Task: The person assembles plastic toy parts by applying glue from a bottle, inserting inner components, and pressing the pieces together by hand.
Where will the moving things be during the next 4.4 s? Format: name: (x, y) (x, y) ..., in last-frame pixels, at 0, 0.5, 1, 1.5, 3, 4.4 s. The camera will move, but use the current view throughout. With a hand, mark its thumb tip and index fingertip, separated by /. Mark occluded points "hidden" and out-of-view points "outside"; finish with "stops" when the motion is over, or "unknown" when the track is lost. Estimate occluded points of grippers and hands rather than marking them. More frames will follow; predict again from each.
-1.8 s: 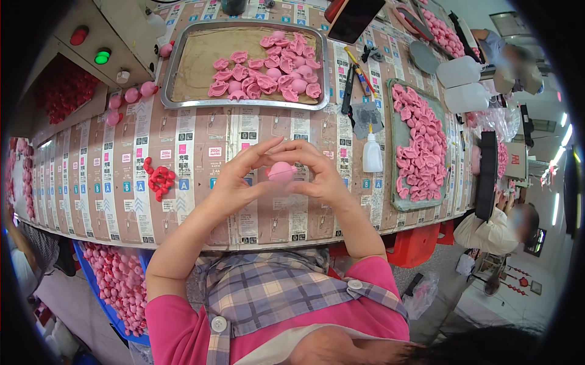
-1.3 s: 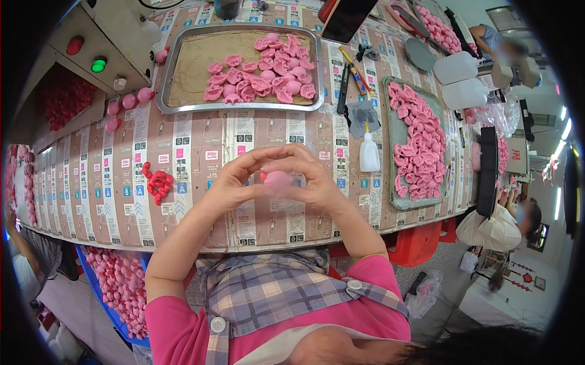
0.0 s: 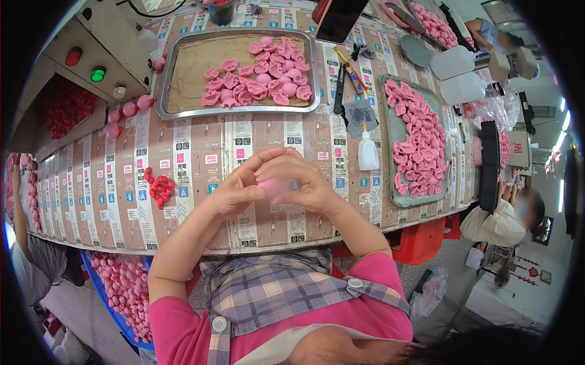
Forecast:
left hand: (265, 192)/(284, 151) (266, 196)/(283, 151) (277, 203)/(268, 141) (272, 190)/(271, 161) (272, 193)/(275, 179) unknown
right hand: (272, 206)/(265, 182) (274, 211)/(264, 183) (274, 193)/(271, 171) (278, 189)/(275, 166) (278, 193)/(271, 174) (279, 192)/(272, 175)

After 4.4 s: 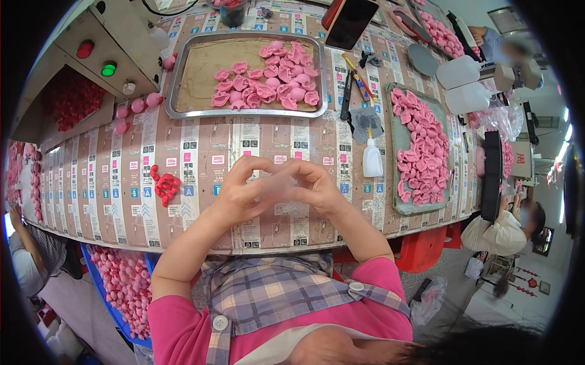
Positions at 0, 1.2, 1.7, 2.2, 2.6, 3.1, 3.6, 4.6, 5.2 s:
pink ball toy with red tip: (277, 186) (280, 184) (280, 182) (282, 185) (282, 186) (281, 187) (282, 187) (286, 181) (214, 129)
right hand: (284, 195)/(278, 178) (285, 198)/(279, 171) (286, 192)/(280, 168) (283, 194)/(278, 170) (280, 195)/(281, 176) (281, 197)/(282, 179) (280, 198)/(282, 180) (286, 193)/(283, 171) (294, 172)/(285, 154)

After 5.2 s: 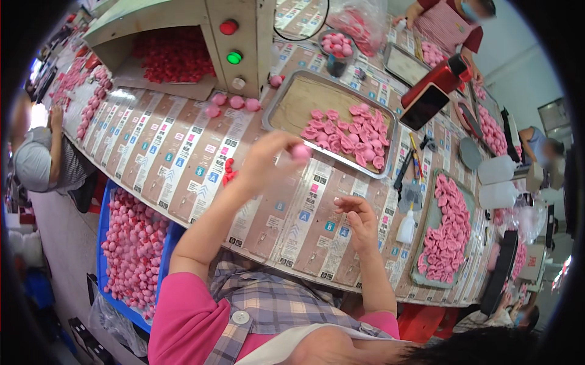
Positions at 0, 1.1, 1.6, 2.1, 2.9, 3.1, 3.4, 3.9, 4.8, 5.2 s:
pink ball toy with red tip: (300, 153) (247, 115) stops
small red plastic insert: (229, 162) (230, 165) (337, 212) (360, 202) (363, 201) (352, 202) (340, 200) (343, 203) (347, 209) (346, 207)
pink plastic half shell: (317, 114) (317, 114) (317, 114) (317, 114) (322, 115) (337, 194) (331, 196) (334, 202) stops
left hand: (302, 162)/(300, 144) (233, 161)/(228, 155) (338, 202)/(338, 198) (314, 112)/(312, 107) (325, 125)/(322, 119) (334, 194)/(339, 188) (330, 203)/(333, 194) (330, 208)/(333, 199) (332, 203)/(333, 209) (333, 212)/(331, 213)
right hand: (348, 213)/(344, 197) (343, 209)/(338, 199) (334, 219)/(340, 204) (356, 205)/(362, 199) (362, 201)/(359, 196) (354, 201)/(350, 196) (342, 204)/(339, 197) (338, 210)/(337, 197) (336, 215)/(342, 206) (338, 215)/(339, 206)

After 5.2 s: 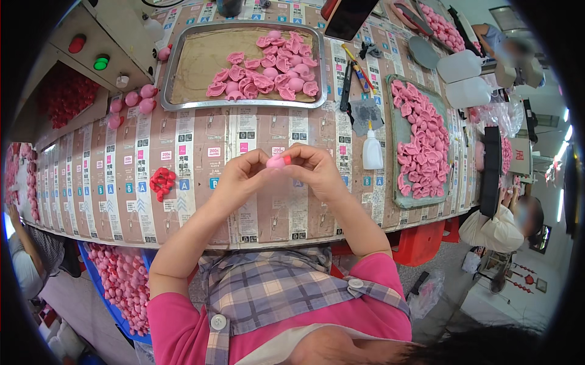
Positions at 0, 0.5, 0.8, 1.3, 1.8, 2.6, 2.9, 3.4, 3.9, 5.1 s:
small red plastic insert: (287, 159) (289, 157) (273, 165) (274, 174) (272, 169) (277, 176) (276, 176) (277, 176) (276, 173) (269, 169)
white glue bottle: (372, 151) (372, 151) (372, 151) (372, 149) (368, 148) (325, 190) (322, 190) (321, 189) (331, 191) (341, 179)
left hand: (276, 168)/(276, 170) (276, 167)/(277, 164) (279, 169)/(279, 147) (278, 180)/(281, 150) (275, 176)/(279, 144) (277, 182)/(284, 153) (278, 185)/(283, 151) (277, 181)/(285, 153) (276, 179)/(283, 151) (271, 176)/(273, 148)
right hand: (284, 169)/(281, 158) (287, 165)/(280, 156) (280, 168)/(278, 153) (367, 150)/(381, 149) (359, 158)/(376, 136) (293, 207)/(320, 178) (290, 205)/(315, 182) (290, 205)/(317, 179) (301, 207)/(332, 178) (320, 191)/(349, 168)

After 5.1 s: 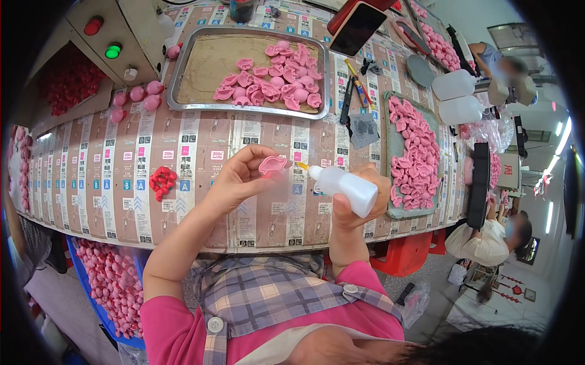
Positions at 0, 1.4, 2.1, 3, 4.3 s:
pink plastic half shell: (272, 164) (270, 163) (266, 159) (267, 157) (275, 176)
white glue bottle: (345, 187) (383, 157) (370, 165) stops
pink plastic half shell: hidden hidden (391, 117) (281, 164) (280, 174)
left hand: (274, 182)/(277, 155) (272, 182)/(271, 151) (268, 176)/(268, 148) (267, 173)/(268, 143) (276, 188)/(279, 166)
right hand: (325, 197)/(351, 177) (377, 158)/(387, 153) (395, 120)/(395, 114) (289, 170)/(286, 151) (286, 186)/(284, 164)

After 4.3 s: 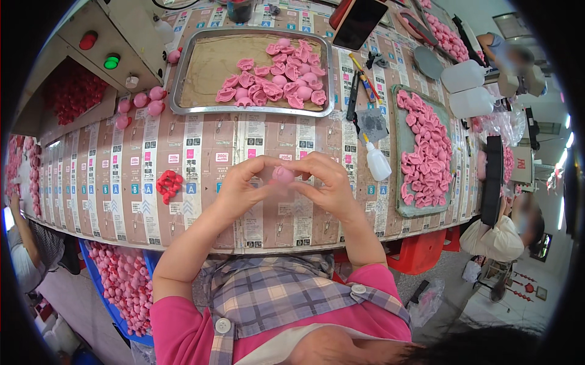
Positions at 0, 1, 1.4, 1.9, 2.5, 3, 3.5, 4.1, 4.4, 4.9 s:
small red plastic insert: hidden (274, 176) (274, 178) hidden hidden (268, 181) (268, 183) (255, 171) stops
pink plastic half shell: (280, 177) (284, 183) (284, 184) (281, 186) (281, 186) (281, 185) (279, 184) (266, 171) stops
pink plastic half shell: (284, 174) (287, 179) (287, 181) (284, 183) (283, 184) (283, 183) (281, 181) (269, 167) stops
left hand: (281, 188)/(284, 166) (277, 191)/(283, 154) (279, 192)/(286, 155) (278, 189)/(284, 155) (276, 184)/(291, 152) (284, 195)/(281, 147) (284, 194)/(274, 142) (274, 177)/(264, 132) stops
right hand: (291, 187)/(287, 165) (286, 198)/(280, 169) (283, 201)/(278, 173) (281, 201)/(278, 175) (282, 197)/(277, 175) (283, 199)/(277, 175) (284, 197)/(281, 180) (355, 345)/(290, 357) (364, 349)/outside (372, 335)/(313, 358)

